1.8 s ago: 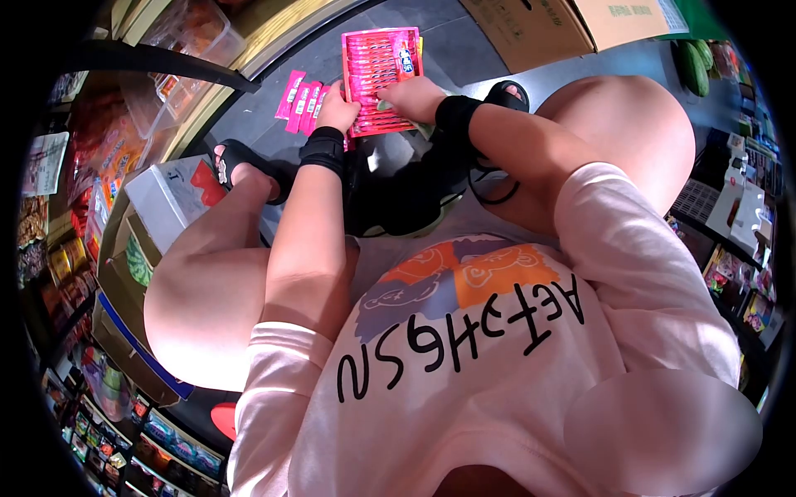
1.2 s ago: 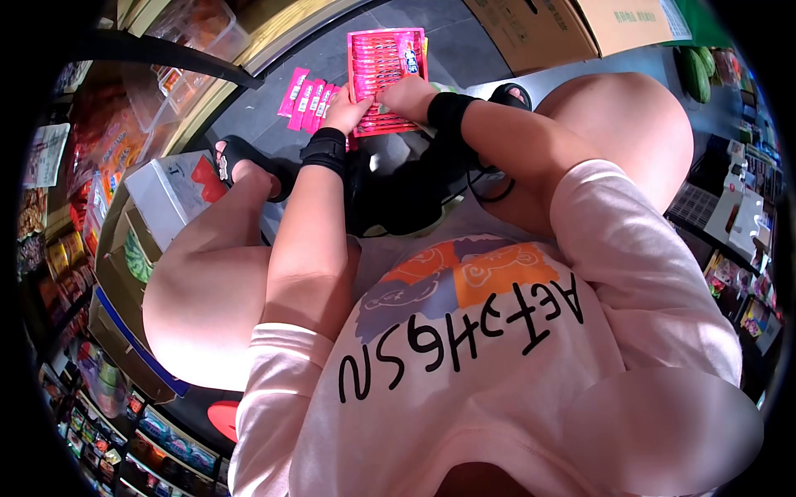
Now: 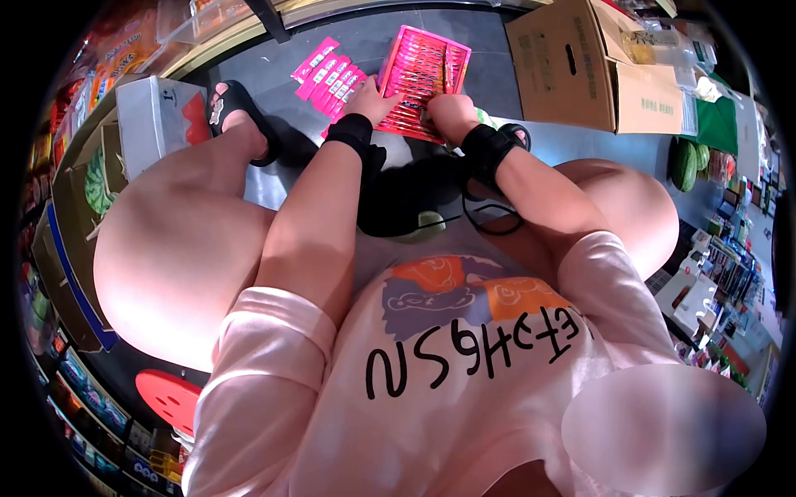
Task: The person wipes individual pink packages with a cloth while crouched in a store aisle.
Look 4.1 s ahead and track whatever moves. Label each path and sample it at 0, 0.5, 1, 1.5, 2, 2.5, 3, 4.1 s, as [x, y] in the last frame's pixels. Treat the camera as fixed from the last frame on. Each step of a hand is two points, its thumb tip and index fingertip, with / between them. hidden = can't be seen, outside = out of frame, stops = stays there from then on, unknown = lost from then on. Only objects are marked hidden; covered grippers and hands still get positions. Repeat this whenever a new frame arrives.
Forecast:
green and white striped cloth: [484, 119] [417, 110] [437, 127] [453, 101] [451, 107] [475, 73] [690, 49] outside
pink snack packet: [448, 72] [443, 68] [446, 65] [447, 64] [450, 69] [456, 56] outside [641, 31]
left hand: [397, 94]/[375, 80] [399, 96]/[373, 79] [386, 78]/[374, 62] [428, 113]/[424, 84] [431, 114]/[429, 82] [465, 56]/[465, 56] [599, 14]/outside [615, 50]/[607, 52]
right hand: [440, 119]/[442, 118] [427, 112]/[429, 111] [427, 105]/[428, 102] [448, 77]/[445, 60] [447, 89]/[444, 82] [476, 42]/[469, 28] [612, 3]/outside [642, 18]/outside

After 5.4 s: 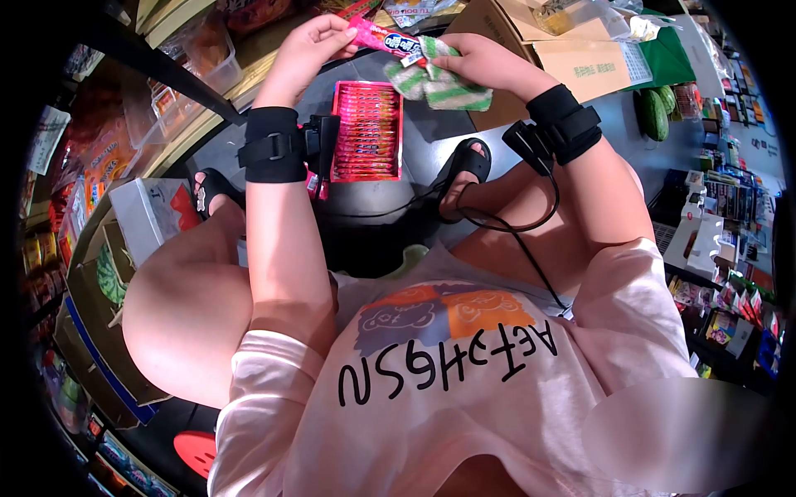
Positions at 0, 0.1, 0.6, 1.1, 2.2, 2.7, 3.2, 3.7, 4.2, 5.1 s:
green and white striped cloth: [438, 81] [458, 89] [454, 122] [404, 139] [398, 52] outside outside outside [451, 26] [411, 114]
pink snack packet: [389, 42] [384, 57] [346, 94] [335, 93] [368, 72] [368, 72] [368, 72] [368, 72] [368, 72] hidden
pink snack packet: hidden hidden hidden hidden [293, 96] [302, 55] outside [442, 12] [433, 37] [367, 91]
left hand: [350, 32]/[353, 35] [341, 50]/[343, 52] [341, 91]/[337, 90] [336, 90]/[326, 80] [297, 107]/[296, 108] outside outside outside outside [347, 94]/[343, 92]
right hand: [437, 63]/[431, 52] [455, 70]/[437, 53] [430, 94]/[432, 97] [384, 113]/[372, 95] [408, 19]/[397, 9] outside [497, 9]/outside outside [435, 36]/[423, 29] [431, 123]/[422, 103]

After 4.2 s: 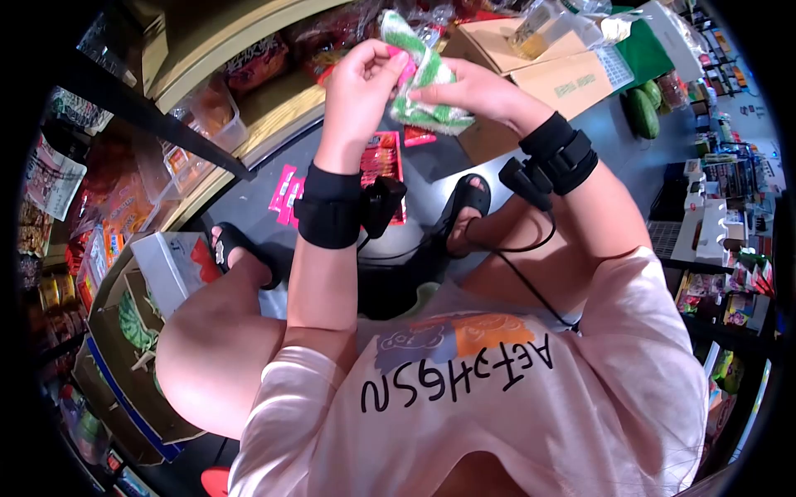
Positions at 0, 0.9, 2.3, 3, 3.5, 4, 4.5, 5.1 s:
green and white striped cloth: [427, 82] [407, 161] [397, 176] [361, 153] [363, 152] [409, 84] [388, 69] [430, 37]
pink snack packet: [410, 98] [365, 143] [369, 139] [357, 138] [351, 138] [361, 143] stops
pink snack packet: hidden hidden hidden hidden [333, 228] [318, 137] [372, 51] [395, 70]
left hand: [403, 58]/[402, 60] [347, 147]/[343, 145] [355, 149]/[346, 131] [305, 191]/[297, 191] [330, 226]/[322, 220] [315, 135]/[324, 135] [361, 52]/[390, 42] [384, 54]/[391, 55]
right hand: [413, 95]/[403, 87] [426, 168]/[416, 150] [399, 176]/[390, 160] [380, 156]/[376, 145] [382, 153]/[381, 145] [416, 77]/[417, 63] [421, 78]/[392, 50] [437, 33]/[416, 38]

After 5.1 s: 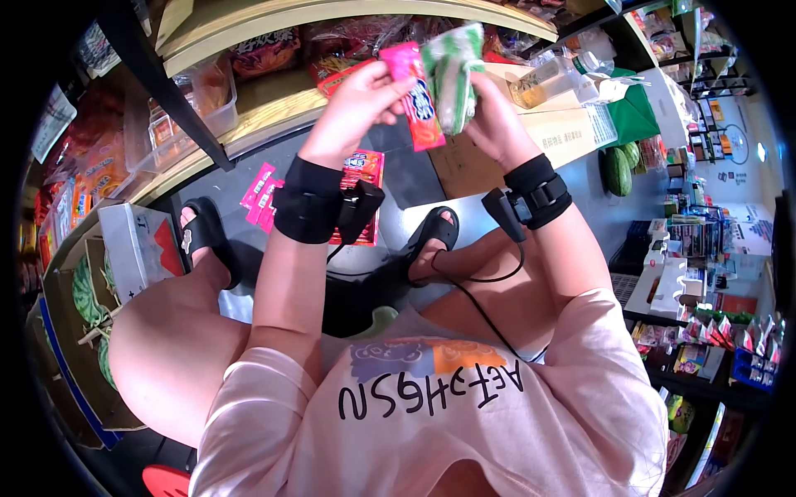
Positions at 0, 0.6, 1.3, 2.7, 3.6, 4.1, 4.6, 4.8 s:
green and white striped cloth: [454, 73] [404, 151] [383, 181] [359, 190] [354, 186] [356, 190] [361, 188] [364, 187]
pink snack packet: [415, 97] [353, 92] [351, 167] stops
left hand: [410, 79]/[414, 81] [337, 75]/[334, 67] [338, 165]/[325, 158] [341, 169]/[340, 146] [342, 168]/[346, 142] [338, 165]/[346, 145] stops
right hand: [463, 71]/[440, 70] [386, 154]/[393, 154] [390, 178]/[381, 172] [365, 193]/[357, 173] [358, 186]/[356, 156] [362, 193]/[355, 166] [370, 192]/[366, 173] [374, 194]/[374, 185]

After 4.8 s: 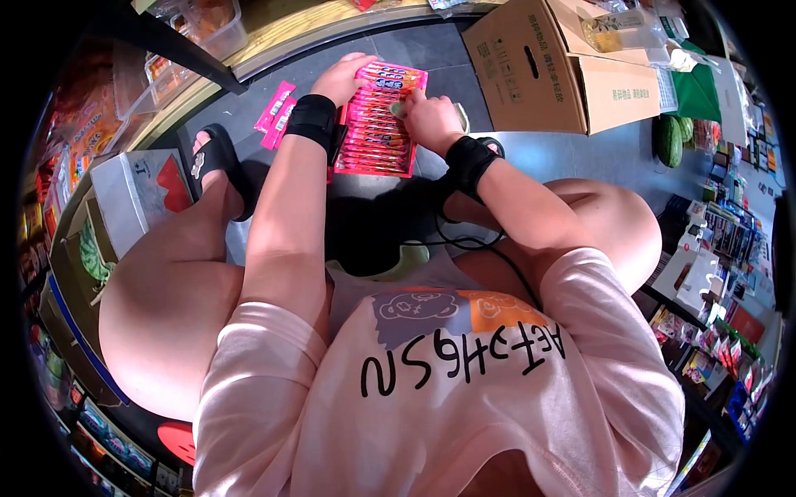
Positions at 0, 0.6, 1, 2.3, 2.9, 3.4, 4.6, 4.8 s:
green and white striped cloth: [400, 109] [411, 102] [415, 95] outside hidden [598, 21] [541, 30] [539, 33]
pink snack packet: hidden [290, 120] [292, 122] hidden hidden hidden [531, 53] [529, 54]
pink snack packet: hidden [279, 120] [278, 122] hidden hidden hidden outside outside
left hand: [369, 77]/[373, 57] [308, 145]/[288, 134] [308, 149]/[291, 140] outside unknown
right hand: [412, 119]/[414, 108] [400, 78]/[399, 78] [410, 72]/[406, 75] unknown

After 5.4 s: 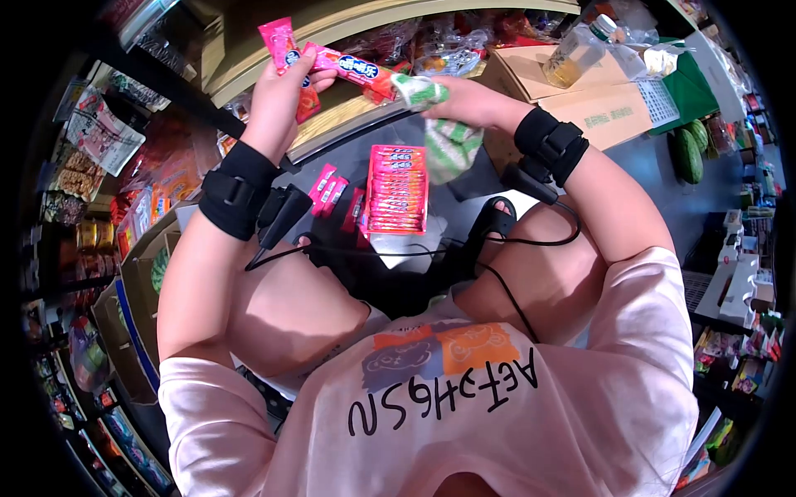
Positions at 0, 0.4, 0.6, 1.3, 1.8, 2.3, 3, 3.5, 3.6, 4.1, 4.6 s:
green and white striped cloth: [445, 130] [471, 146] [470, 160] [406, 180] [419, 193] [485, 117] [423, 91] [474, 106] [460, 121] [436, 175] [430, 164]
pink snack packet: [356, 70] [358, 98] [364, 117] [397, 168] [401, 168] [404, 170] [412, 174] [412, 174] [412, 174] hidden hidden
pink snack packet: [291, 67] [300, 125] [313, 127] [375, 157] [380, 164] [441, 125] [407, 77] [409, 94] [428, 104] [391, 101] [406, 159]
left hand: [309, 51]/[316, 52] [307, 104]/[311, 104] [327, 115]/[330, 114] [375, 166]/[371, 159] [386, 170]/[376, 165] [436, 98]/[456, 104] [387, 61]/[410, 58] [386, 38]/[425, 37] [419, 51]/[447, 49] [361, 58]/[390, 47] [385, 152]/[382, 150]
right hand: [425, 113]/[418, 93] [444, 94]/[449, 110] [457, 125]/[443, 123] [413, 186]/[411, 178] [414, 188]/[411, 174] [480, 77]/[473, 49] [439, 116]/[420, 90] [481, 70]/[460, 63] [465, 73]/[440, 68] [401, 134]/[399, 123] [426, 173]/[435, 167]

